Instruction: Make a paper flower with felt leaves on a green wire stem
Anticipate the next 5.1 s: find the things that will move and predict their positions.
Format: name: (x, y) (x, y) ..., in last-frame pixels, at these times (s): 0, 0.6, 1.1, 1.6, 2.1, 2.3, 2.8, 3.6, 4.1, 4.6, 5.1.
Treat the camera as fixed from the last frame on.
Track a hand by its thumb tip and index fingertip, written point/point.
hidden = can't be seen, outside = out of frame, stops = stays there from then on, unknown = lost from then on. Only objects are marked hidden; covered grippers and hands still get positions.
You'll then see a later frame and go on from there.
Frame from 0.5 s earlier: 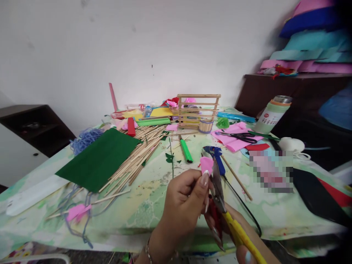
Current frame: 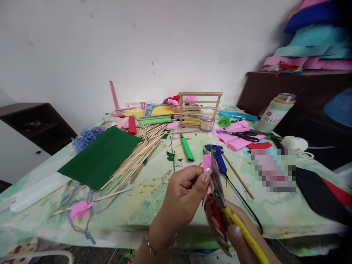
pink paper flower cutout: (207, 163) (204, 168) (199, 174) (194, 181) (200, 172) (209, 175) (207, 178) (199, 181) (210, 193) (217, 196) (216, 195)
scissors with yellow and red handles: (222, 205) (222, 200) (222, 204) (224, 207) (226, 210) (227, 211) (228, 208) (250, 201) (249, 212) (248, 223) (246, 213)
left hand: (209, 171)/(209, 191) (206, 173)/(200, 193) (200, 178)/(192, 198) (196, 183)/(186, 197) (202, 173)/(199, 190) (210, 178)/(208, 196) (210, 179)/(206, 197) (200, 182)/(195, 197) (212, 194)/(203, 212) (220, 199)/(210, 215) (221, 197)/(209, 214)
right hand: (228, 225)/(214, 227) (225, 228)/(226, 229) (231, 237)/(234, 235) (238, 234)/(241, 237) unknown

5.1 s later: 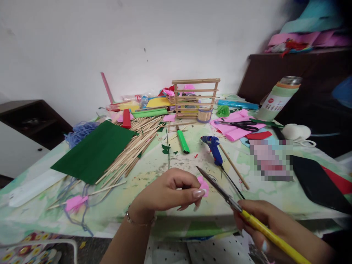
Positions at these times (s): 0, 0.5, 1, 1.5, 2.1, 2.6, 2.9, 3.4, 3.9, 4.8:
pink paper flower cutout: (203, 188) (190, 149) (193, 80) (222, 100) (226, 96) (227, 93) (227, 98) (219, 94) (216, 94) (220, 100)
scissors with yellow and red handles: (235, 207) (254, 143) (246, 122) stops
left hand: (207, 191)/(196, 208) (192, 147)/(188, 163) (199, 84)/(187, 107) (226, 91)/(220, 118) (227, 91)/(223, 119) (220, 87)/(220, 117) (235, 93)/(224, 116) (219, 89)/(212, 118) (224, 85)/(214, 110) (220, 93)/(213, 114)
right hand: (243, 241)/(245, 237) (253, 147)/(259, 154) (234, 117)/(233, 121) (222, 89)/(214, 104) (227, 94)/(220, 83) (231, 100)/(237, 89) (238, 97)/(238, 99) (228, 103)/(230, 100) (229, 104)/(223, 104) (225, 90)/(220, 108)

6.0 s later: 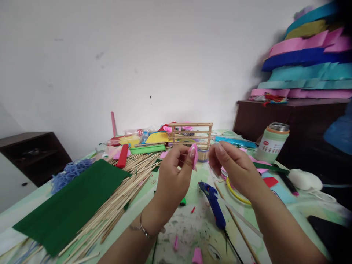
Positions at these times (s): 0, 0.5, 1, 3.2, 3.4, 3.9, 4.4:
pink paper flower cutout: (195, 156) (201, 158) (199, 163) (212, 152) (212, 146) (207, 154) (211, 159)
green wire stem with felt leaves: (156, 246) (156, 246) (156, 246) (161, 201) (162, 191) (179, 165) (189, 149)
left hand: (196, 152)/(196, 157) (198, 151)/(195, 154) (196, 153)/(197, 154) (171, 165)/(168, 162) (164, 149)/(164, 149) (177, 152)/(187, 152) (177, 152)/(188, 150)
right hand: (212, 147)/(210, 163) (203, 159)/(204, 160) (198, 171)/(200, 165) (217, 153)/(214, 150) (212, 149)/(214, 153) (207, 159)/(206, 155) (214, 160)/(213, 156)

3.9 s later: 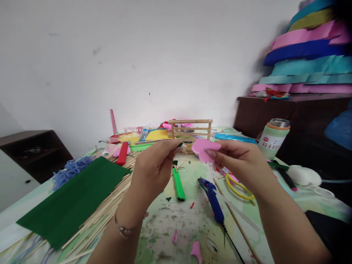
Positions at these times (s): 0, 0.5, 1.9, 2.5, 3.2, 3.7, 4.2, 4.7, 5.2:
pink paper flower cutout: (205, 150) (208, 155) (214, 148) (203, 156) (207, 158) (207, 164) (208, 169) (206, 164) (203, 153)
green wire stem with felt leaves: (176, 161) (187, 145) (165, 171) (144, 182) (145, 181) (146, 179) (147, 178) (147, 179) (184, 154)
left hand: (175, 149)/(184, 148) (175, 149)/(186, 146) (187, 158)/(202, 155) (185, 161)/(193, 176) (187, 164)/(203, 176) (190, 163)/(201, 182) (192, 167)/(212, 175) (193, 164)/(206, 176) (203, 157)/(197, 164)
right hand: (205, 155)/(205, 151) (211, 156)/(210, 151) (214, 152)/(210, 155) (209, 163)/(206, 149) (211, 167)/(213, 149) (212, 171)/(209, 153) (209, 172)/(203, 158) (206, 170)/(203, 157) (202, 162)/(211, 125)

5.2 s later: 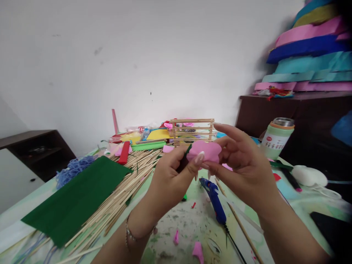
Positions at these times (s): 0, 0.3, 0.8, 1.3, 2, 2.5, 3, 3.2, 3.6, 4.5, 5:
pink paper flower cutout: (205, 153) (204, 157) (205, 161) (205, 165) (204, 161) (204, 158) (189, 169) (191, 171) (186, 167) (185, 156) (197, 164)
green wire stem with felt leaves: (186, 153) (185, 154) (189, 155) (193, 156) (188, 154) (188, 153) (178, 156) (180, 157) (174, 154) (165, 146) (176, 152)
thin metal wire: hidden hidden hidden hidden hidden hidden hidden hidden hidden (277, 183) (303, 166)
left hand: (205, 157)/(199, 164) (199, 156)/(192, 170) (200, 160)/(196, 171) (202, 162)/(194, 176) (199, 155)/(193, 170) (195, 154)/(190, 167) (184, 160)/(178, 169) (187, 160)/(178, 171) (182, 156)/(175, 171) (175, 149)/(172, 161) (187, 154)/(185, 166)
right hand: (204, 162)/(214, 124) (208, 161)/(204, 154) (202, 171)/(201, 170) (200, 167)/(205, 177) (207, 160)/(205, 167) (214, 153)/(210, 155) (237, 186)/(239, 194) (221, 181)/(224, 181) (203, 166)/(204, 163) (254, 174)/(264, 185) (299, 160)/(299, 164)

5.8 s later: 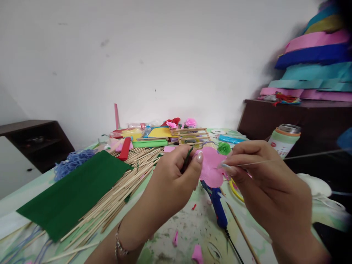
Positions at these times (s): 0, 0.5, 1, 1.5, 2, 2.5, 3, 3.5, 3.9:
green wire stem with felt leaves: (188, 158) (191, 158) (194, 159) (196, 158) (199, 161) (199, 159) (194, 156) (194, 154) (192, 153)
thin metal wire: (281, 159) (286, 163) (283, 163) (281, 165) (279, 169) (280, 168) (286, 159) (288, 169) (296, 177)
left hand: (202, 154)/(196, 170) (205, 154)/(200, 171) (206, 156)/(203, 170) (207, 156)/(204, 171) (209, 158)/(206, 172) (209, 157)/(206, 171) (205, 153)/(202, 168) stops
right hand: (226, 165)/(223, 166) (229, 164)/(226, 166) (226, 165)/(223, 167) (222, 165)/(217, 168) (221, 164)/(213, 169) (219, 164)/(213, 167) (231, 159)/(229, 162) (227, 168)/(226, 171) (235, 164)/(226, 163)

